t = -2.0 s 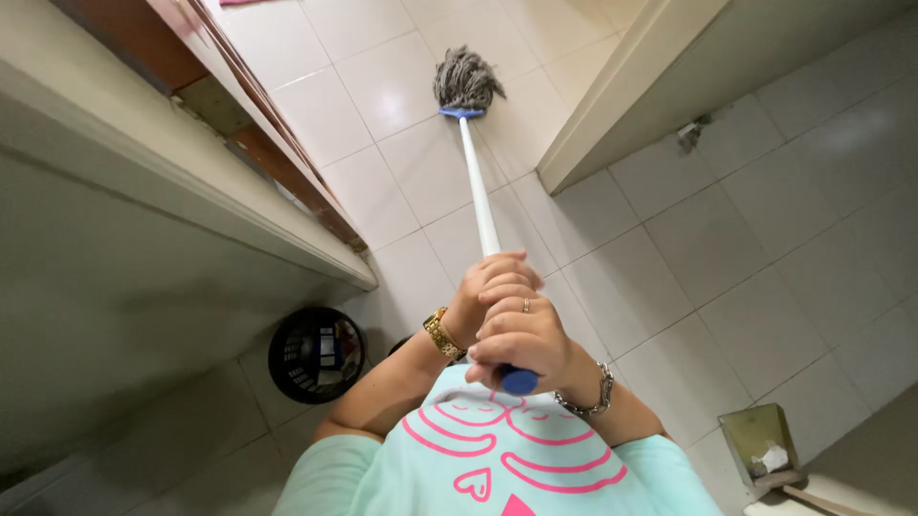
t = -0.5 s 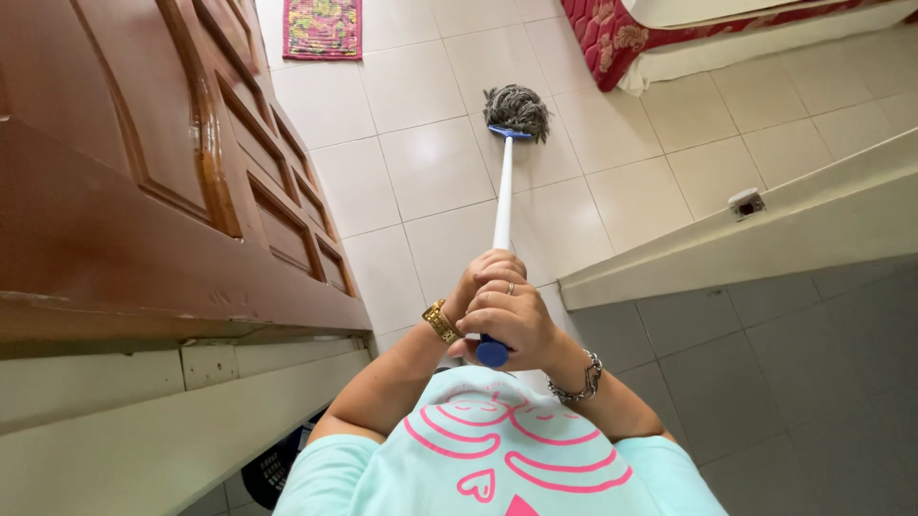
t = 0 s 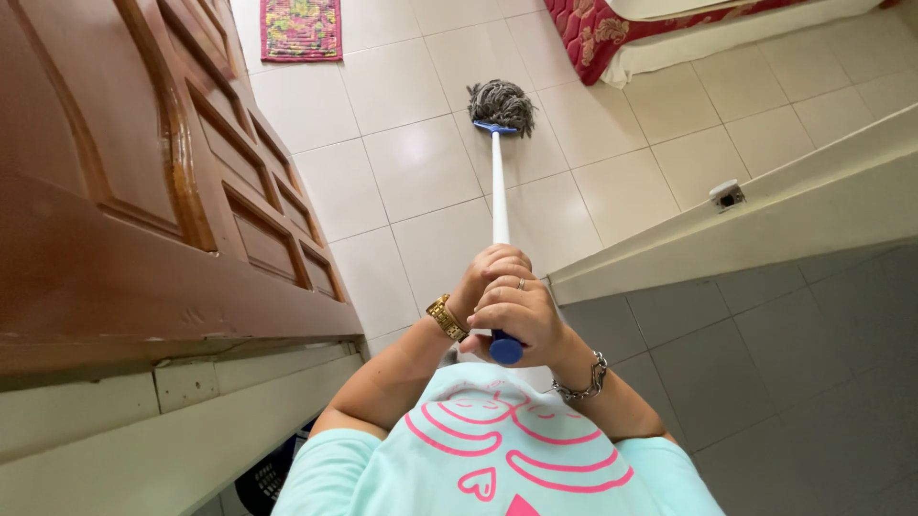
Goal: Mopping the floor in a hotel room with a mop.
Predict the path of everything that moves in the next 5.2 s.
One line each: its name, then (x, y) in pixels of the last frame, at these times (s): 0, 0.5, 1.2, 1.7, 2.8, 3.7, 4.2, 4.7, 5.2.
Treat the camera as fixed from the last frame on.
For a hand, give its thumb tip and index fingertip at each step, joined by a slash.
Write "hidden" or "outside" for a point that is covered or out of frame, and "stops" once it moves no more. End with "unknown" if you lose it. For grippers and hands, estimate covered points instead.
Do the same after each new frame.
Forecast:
string mop with white handle: (499, 198) (501, 211) (454, 226) (424, 91) outside outside outside outside outside
left hand: (523, 286)/(527, 280) (523, 321)/(526, 306) (467, 485)/(491, 415) (494, 234)/(456, 206) outside outside outside outside outside
right hand: (456, 349)/(475, 323) (459, 374)/(473, 327) (426, 291)/(436, 254) (413, 175)/(427, 172) outside outside outside outside outside

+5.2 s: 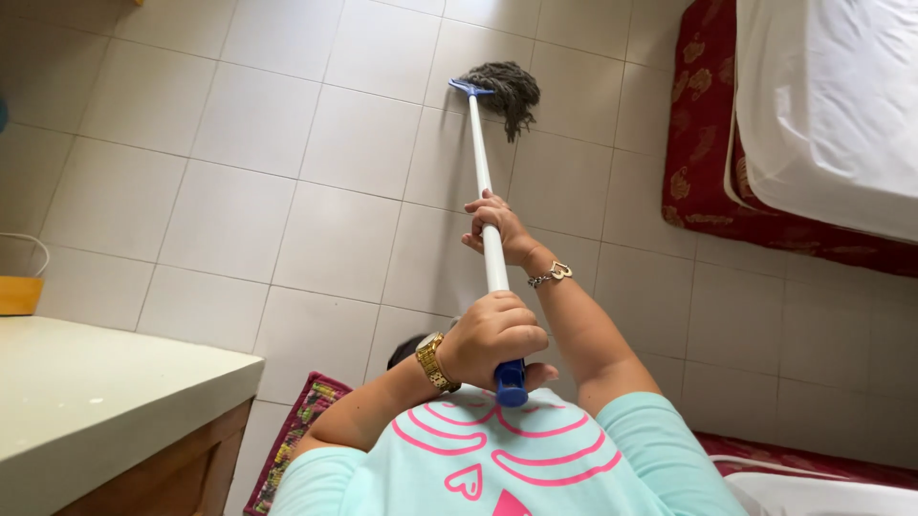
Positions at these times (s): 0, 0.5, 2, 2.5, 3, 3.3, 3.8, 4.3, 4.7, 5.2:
string mop with white handle: (483, 183) (543, 12) outside outside outside outside outside outside outside outside
left hand: (551, 375)/(531, 349) (630, 138)/(611, 119) outside outside outside outside outside outside outside outside
right hand: (463, 239)/(480, 235) (514, 100)/(529, 95) outside outside outside outside outside outside outside outside

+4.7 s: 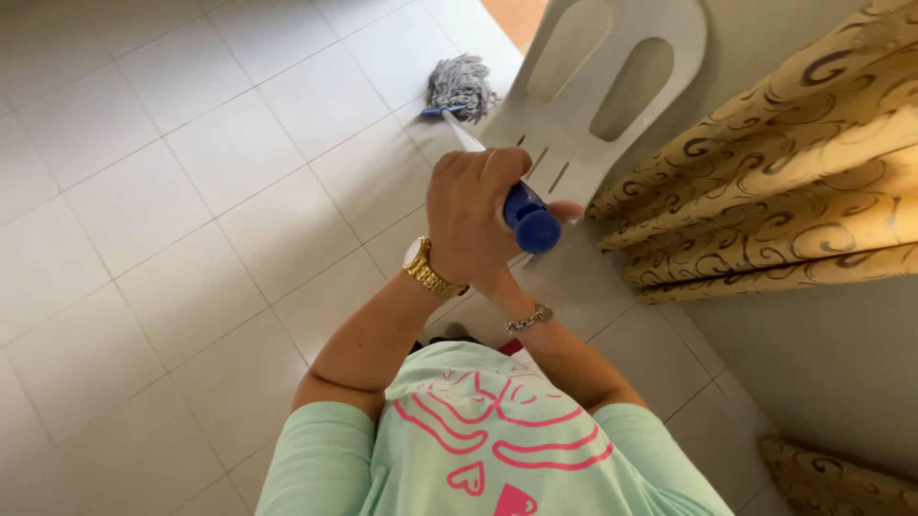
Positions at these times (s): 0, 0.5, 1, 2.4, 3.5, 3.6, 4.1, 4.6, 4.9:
string mop with white handle: (476, 149) (540, 114) (569, 11) outside outside outside outside outside outside
left hand: (581, 214)/(523, 176) (627, 209)/(620, 112) (574, 55)/(575, 16) outside (581, 47)/(577, 13) (567, 80)/(565, 63) (542, 122)/(535, 118) (544, 131)/(538, 128) (538, 130)/(531, 126)
right hand: (452, 223)/(455, 212) (613, 139)/(610, 108) outside outside outside outside outside outside outside

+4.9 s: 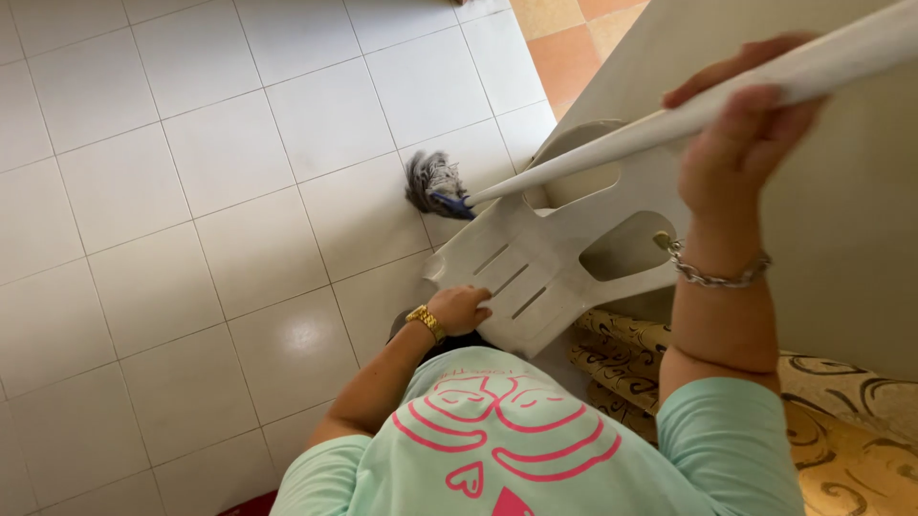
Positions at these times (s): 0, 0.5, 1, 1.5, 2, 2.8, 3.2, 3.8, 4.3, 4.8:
string mop with white handle: (595, 152) (610, 220) (582, 198) (582, 215) (570, 199) (560, 302) (497, 372) (526, 383) (614, 374) (609, 335)
left hand: (488, 313)/(487, 298) (576, 228)/(576, 209) (535, 247)/(522, 219) (518, 271)/(515, 252) (505, 280)/(503, 265) (488, 318)/(485, 296) (465, 365)/(454, 341) (471, 393)/(471, 363) (539, 404)/(545, 366) (558, 398)/(572, 367)
right hand: (755, 97)/(764, 51) (894, 284)/(823, 191) (705, 141)/(679, 136) (657, 187)/(643, 188) (649, 156)/(640, 157) (574, 298)/(577, 292) (533, 405)/(542, 378) (545, 414)/(552, 386) (673, 354)/(700, 349) (632, 336)/(670, 311)

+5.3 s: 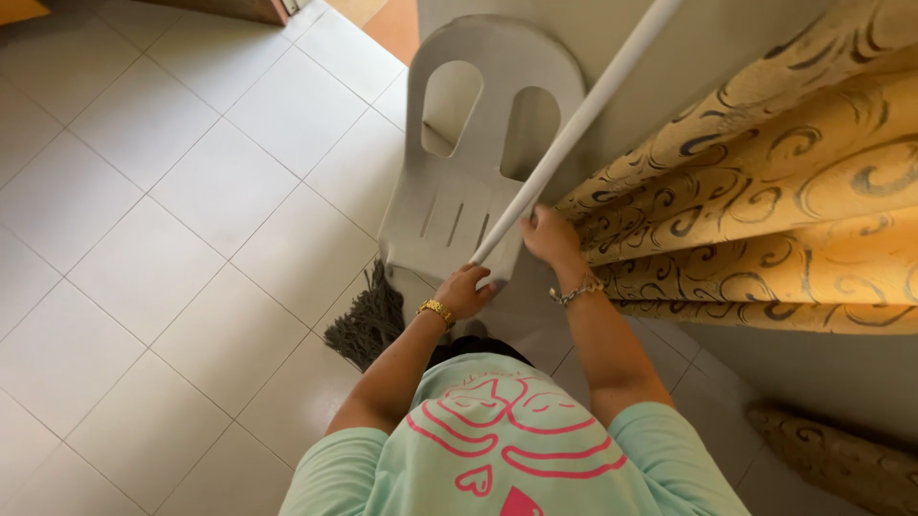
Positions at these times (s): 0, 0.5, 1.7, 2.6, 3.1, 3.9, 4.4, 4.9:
string mop with white handle: (516, 209) (511, 220) (439, 299) stops
left hand: (493, 288)/(488, 272) (457, 303)/(450, 295) (538, 447)/(536, 443) outside outside outside outside outside
right hand: (519, 221)/(534, 222) (467, 281)/(465, 257) (513, 380)/(487, 373) outside outside outside outside outside

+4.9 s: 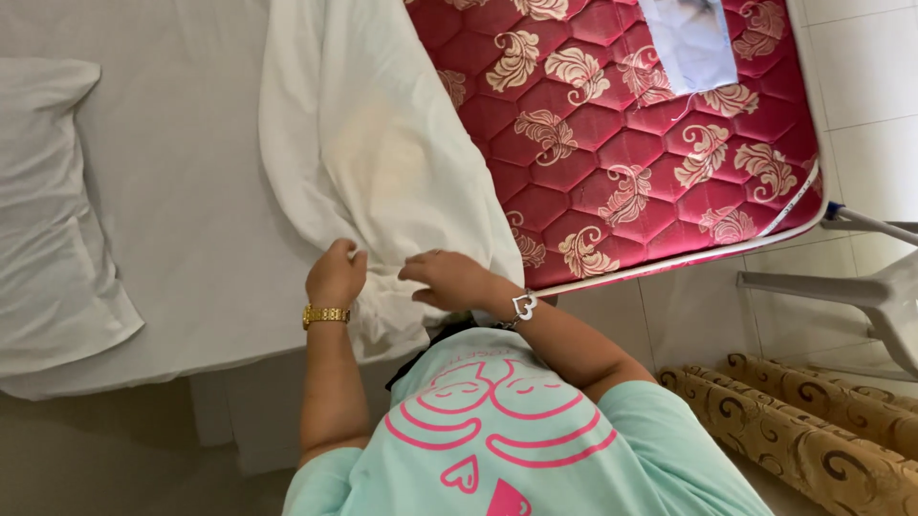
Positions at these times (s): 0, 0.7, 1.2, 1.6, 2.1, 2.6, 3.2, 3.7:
string mop with white handle: (875, 226) (875, 226) (875, 226) (875, 226) (875, 226) (875, 226) outside outside
left hand: (363, 253)/(353, 247) (509, 273)/(502, 260) (693, 319)/(688, 304) (793, 362)/(792, 346) outside outside outside outside
right hand: (419, 300)/(402, 279) (537, 297)/(534, 272) (711, 333)/(719, 305) (819, 371)/(831, 349) outside outside outside outside

